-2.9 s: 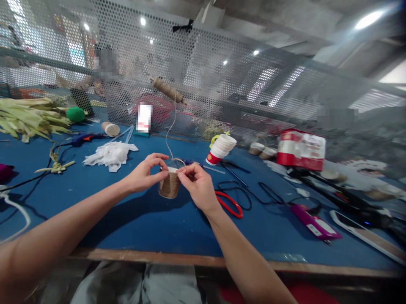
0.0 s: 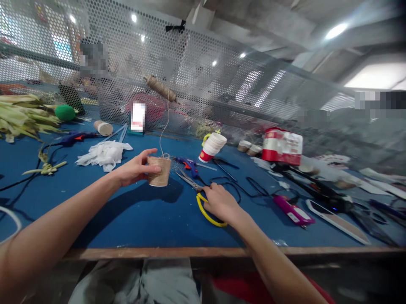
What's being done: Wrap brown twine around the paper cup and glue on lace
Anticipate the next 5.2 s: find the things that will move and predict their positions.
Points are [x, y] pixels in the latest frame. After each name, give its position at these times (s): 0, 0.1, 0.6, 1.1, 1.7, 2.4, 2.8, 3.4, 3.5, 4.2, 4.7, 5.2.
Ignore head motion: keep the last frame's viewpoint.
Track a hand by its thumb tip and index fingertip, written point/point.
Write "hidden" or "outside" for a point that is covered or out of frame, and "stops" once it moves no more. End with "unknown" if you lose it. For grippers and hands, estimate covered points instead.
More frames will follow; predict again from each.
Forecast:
scissors with red and yellow handles: [202, 194] [202, 194] [202, 199] [219, 194] [201, 191] [194, 184] [191, 185] [191, 185] [191, 185] [191, 184] [195, 185] [186, 192]
left hand: [160, 168]/[158, 151] [160, 167]/[158, 150] [159, 167]/[158, 151] [155, 163]/[161, 153] [157, 162]/[165, 154] [163, 167]/[167, 159] [165, 169]/[170, 163] [164, 170]/[168, 164] [164, 170]/[169, 163] [164, 171]/[169, 164] [164, 170]/[167, 161] [158, 175]/[164, 151]
right hand: [206, 202]/[202, 191] [205, 202]/[201, 191] [202, 204]/[206, 187] [210, 192]/[201, 183] [189, 204]/[191, 181] [181, 198]/[189, 176] [179, 195]/[186, 176] [178, 191]/[185, 178] [178, 192]/[185, 177] [179, 191]/[186, 176] [181, 185]/[187, 174] [184, 188]/[182, 179]

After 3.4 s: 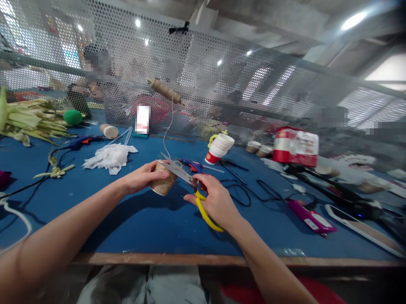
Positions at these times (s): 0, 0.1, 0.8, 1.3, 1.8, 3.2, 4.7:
twine-wrapped paper cup: [163, 180] [163, 180] [164, 180] [165, 179] [163, 173] [165, 173] [168, 171]
scissors with red and yellow handles: [197, 190] [197, 190] [198, 189] [201, 190] [193, 197] [192, 200] [192, 200]
left hand: [169, 174]/[174, 167] [169, 174]/[174, 167] [170, 175]/[175, 168] [169, 174]/[172, 164] [163, 179]/[169, 154] [170, 181]/[165, 152] [176, 184]/[172, 165]
right hand: [185, 195]/[191, 182] [184, 196]/[192, 181] [185, 195]/[192, 179] [187, 189]/[194, 177] [190, 192]/[188, 183] [181, 173]/[183, 168] [181, 167]/[176, 163]

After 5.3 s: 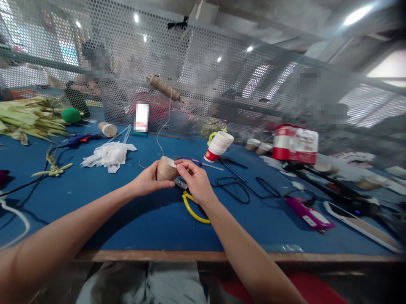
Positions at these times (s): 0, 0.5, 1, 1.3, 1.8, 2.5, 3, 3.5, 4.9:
twine-wrapped paper cup: [167, 170] [167, 172] [166, 173] [166, 171] [166, 173] [158, 162] [167, 172] stops
left hand: [174, 184]/[169, 164] [177, 179]/[173, 166] [174, 188]/[168, 161] [175, 184]/[167, 164] [175, 188]/[168, 166] [164, 165]/[157, 157] [168, 183]/[167, 165] [166, 190]/[167, 163] [140, 159]/[141, 160]
right hand: [178, 165]/[176, 170] [189, 160]/[179, 162] [174, 171]/[174, 175] [177, 169]/[175, 171] [172, 172]/[173, 176] [189, 191]/[188, 191] [173, 173]/[171, 174] [177, 140]/[177, 142] unknown

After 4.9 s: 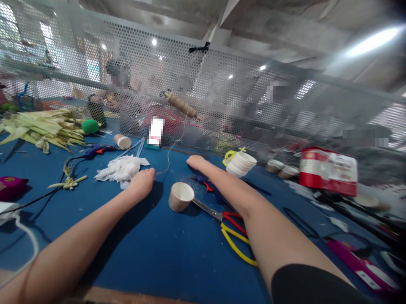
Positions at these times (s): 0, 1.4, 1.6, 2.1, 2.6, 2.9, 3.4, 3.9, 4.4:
white lace strip: hidden [169, 210] [175, 207] [190, 227] [180, 216] [171, 202] [161, 228] stops
left hand: [152, 177]/[152, 177] [164, 199]/[162, 193] [159, 190]/[159, 190] [193, 230]/[194, 209] [195, 203]/[186, 201] [177, 173]/[175, 164] [159, 194]/[155, 180] [180, 206]/[176, 186] [183, 185]/[175, 180]

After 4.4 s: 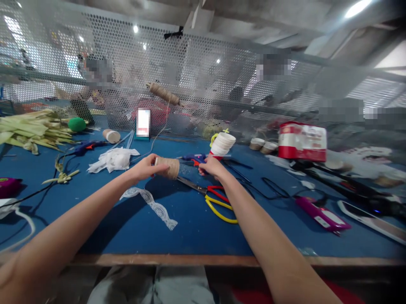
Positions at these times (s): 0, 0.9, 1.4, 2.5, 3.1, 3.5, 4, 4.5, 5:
twine-wrapped paper cup: [167, 167] [175, 149] [155, 165] stops
blue hot glue gun: [199, 160] [217, 144] [195, 164] [195, 165] [196, 163] [198, 164] [198, 164] [199, 163] [196, 166]
left hand: [169, 165]/[163, 163] [173, 147]/[170, 147] [155, 162]/[154, 162] [157, 160]/[155, 161] [157, 161]/[156, 161] [157, 161]/[157, 159] [156, 161]/[157, 158] [157, 163]/[158, 158] [156, 159]/[156, 160]
right hand: [198, 166]/[199, 166] [203, 149]/[202, 146] [190, 172]/[195, 179] [190, 173]/[189, 173] [190, 172]/[197, 182] [192, 172]/[200, 183] [192, 173]/[200, 183] [192, 171]/[199, 179] [189, 175]/[198, 184]

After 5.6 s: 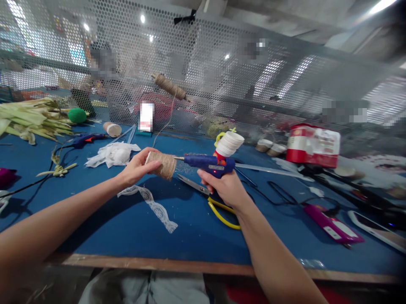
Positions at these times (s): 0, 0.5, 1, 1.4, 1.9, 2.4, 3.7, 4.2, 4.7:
twine-wrapped paper cup: [162, 165] [162, 165] [162, 165] [161, 164] [163, 165] [161, 164] [167, 176] stops
blue hot glue gun: [210, 164] [211, 164] [208, 167] [207, 168] [209, 162] [207, 167] [197, 166] stops
white lace strip: [152, 203] [152, 203] [152, 203] [152, 203] [152, 203] [152, 203] [152, 203] [151, 202] [172, 200]
left hand: [161, 162]/[160, 156] [160, 163]/[161, 156] [160, 160]/[160, 158] [159, 157]/[158, 157] [162, 164]/[162, 156] [160, 160]/[160, 156] [166, 190]/[164, 172] [155, 183]/[157, 164] [168, 212]/[167, 203]
right hand: [198, 171]/[204, 181] [199, 170]/[204, 177] [196, 173]/[205, 185] [195, 176]/[203, 186] [198, 169]/[203, 176] [196, 176]/[203, 185] [196, 163]/[205, 168] [171, 234]/[171, 232] [177, 195]/[180, 198]

